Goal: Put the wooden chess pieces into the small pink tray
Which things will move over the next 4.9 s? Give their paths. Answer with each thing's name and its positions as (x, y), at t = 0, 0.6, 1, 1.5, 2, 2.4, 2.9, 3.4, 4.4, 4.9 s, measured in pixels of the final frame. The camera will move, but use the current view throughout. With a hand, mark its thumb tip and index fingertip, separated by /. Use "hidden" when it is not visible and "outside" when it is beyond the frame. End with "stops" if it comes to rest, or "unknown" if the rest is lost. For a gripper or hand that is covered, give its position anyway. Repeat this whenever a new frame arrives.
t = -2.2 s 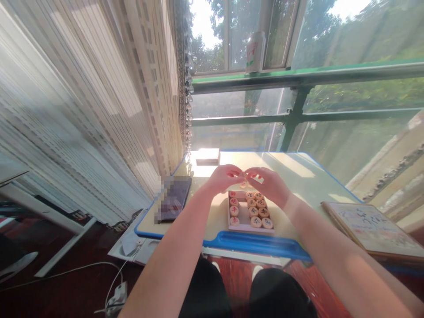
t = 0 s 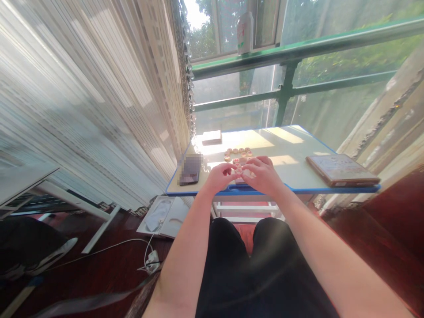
left hand: (241, 175)/(237, 171) (239, 176)/(238, 176) (238, 177)/(237, 175) (232, 177)/(237, 176) (232, 178)/(237, 173) (233, 178)/(237, 176) (232, 178)/(237, 176) (232, 178)/(237, 176) (234, 143)/(235, 144) (235, 151)/(236, 154)
right hand: (242, 175)/(240, 172) (241, 178)/(239, 175) (242, 177)/(239, 175) (242, 177)/(239, 176) (242, 178)/(239, 173) (244, 176)/(241, 173) (244, 176)/(242, 176) (244, 179)/(241, 178) (247, 160)/(244, 160) (246, 150)/(241, 151)

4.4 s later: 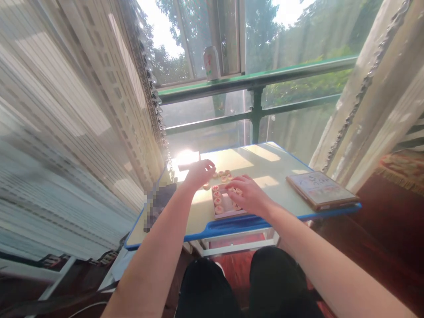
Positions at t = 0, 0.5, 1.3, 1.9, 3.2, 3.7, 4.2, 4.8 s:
left hand: (212, 170)/(214, 170) (215, 177)/(218, 181) (216, 177)/(219, 181) (216, 178)/(221, 179) (217, 178)/(220, 180) (218, 183)/(220, 181) (219, 179)/(220, 181) (220, 178)/(219, 177)
right hand: (228, 191)/(225, 191) (227, 175)/(222, 176) (225, 182)/(225, 181) (227, 179)/(226, 181) (226, 180)/(228, 184) (227, 181)/(224, 183) (225, 178)/(224, 178) (223, 177)/(224, 177)

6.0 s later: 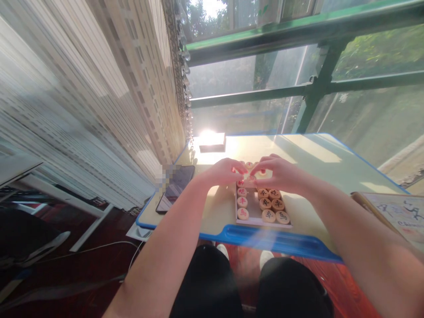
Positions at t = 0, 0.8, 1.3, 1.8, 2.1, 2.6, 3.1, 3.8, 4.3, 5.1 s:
round wooden chess piece with red character: (247, 176) (250, 184) (250, 187) stops
left hand: (240, 178)/(246, 175) (243, 181)/(247, 178) (243, 180)/(247, 179) (243, 180)/(247, 178) (241, 180)/(247, 178) (239, 167)/(243, 170) (233, 162)/(237, 159) (243, 152)/(247, 159) (245, 156)/(248, 165) (239, 158)/(240, 165)
right hand: (252, 182)/(250, 179) (255, 189)/(249, 188) (254, 190)/(250, 189) (252, 190)/(250, 190) (252, 188)/(249, 190) (253, 185)/(251, 186) (263, 166)/(262, 165) (260, 166)/(257, 167) (261, 165)/(256, 162) (257, 168)/(248, 167)

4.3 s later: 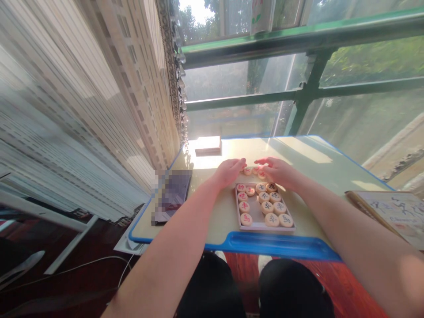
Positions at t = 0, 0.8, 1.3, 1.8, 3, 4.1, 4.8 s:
left hand: (245, 159)/(247, 168) (238, 161)/(239, 168) (228, 168)/(237, 164) (240, 170)/(239, 166) (240, 174)/(236, 173) (249, 174)/(248, 170) (254, 175)/(250, 166)
right hand: (260, 167)/(254, 164) (256, 171)/(247, 170) (253, 169)/(245, 172) (252, 172)/(244, 176) (252, 177)/(244, 179) (252, 172)/(250, 172) (252, 174)/(251, 173)

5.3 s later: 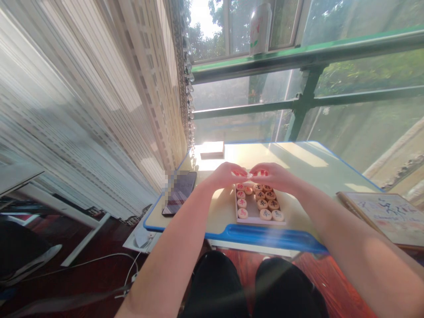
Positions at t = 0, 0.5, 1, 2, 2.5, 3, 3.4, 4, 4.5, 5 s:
left hand: (248, 179)/(247, 177) (244, 180)/(243, 180) (237, 177)/(245, 179) (234, 172)/(240, 175) (235, 171)/(240, 175) (232, 169)/(237, 174) (231, 169)/(237, 173) (236, 171)/(241, 176) (240, 169)/(243, 173) (244, 173)/(248, 172)
right hand: (251, 178)/(251, 177) (252, 180)/(250, 181) (256, 178)/(249, 182) (261, 179)/(255, 180) (257, 181)/(249, 180) (256, 177)/(257, 179) (261, 180)/(254, 177) (253, 181)/(252, 177) (254, 176)/(254, 175) (252, 186)/(251, 182)

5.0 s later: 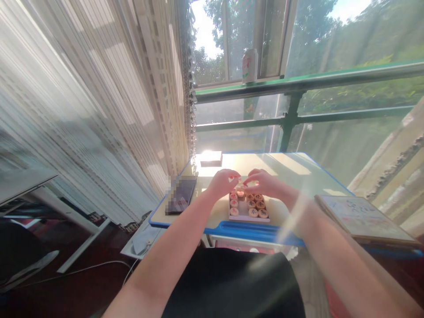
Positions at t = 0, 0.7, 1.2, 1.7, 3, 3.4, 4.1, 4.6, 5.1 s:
round wooden chess piece with red character: (240, 185) (239, 187) (239, 190) (240, 192) (242, 194) (242, 194) (242, 194) hidden hidden
round wooden chess piece: hidden hidden hidden hidden (246, 182) (248, 182) (242, 182) (240, 193) (240, 197)
left hand: (236, 178)/(240, 178) (234, 184)/(237, 185) (233, 182)/(236, 184) (233, 183)/(234, 186) (225, 170)/(228, 181) (227, 171)/(229, 184) (239, 184)/(240, 182) (235, 190)/(236, 191) (233, 190)/(239, 179)
right hand: (243, 189)/(243, 186) (239, 192)/(240, 188) (240, 194)/(239, 189) (241, 193)/(239, 191) (248, 180)/(243, 183) (252, 182)/(245, 183) (245, 186)/(243, 180) (245, 200)/(240, 199) (242, 201)/(239, 200)

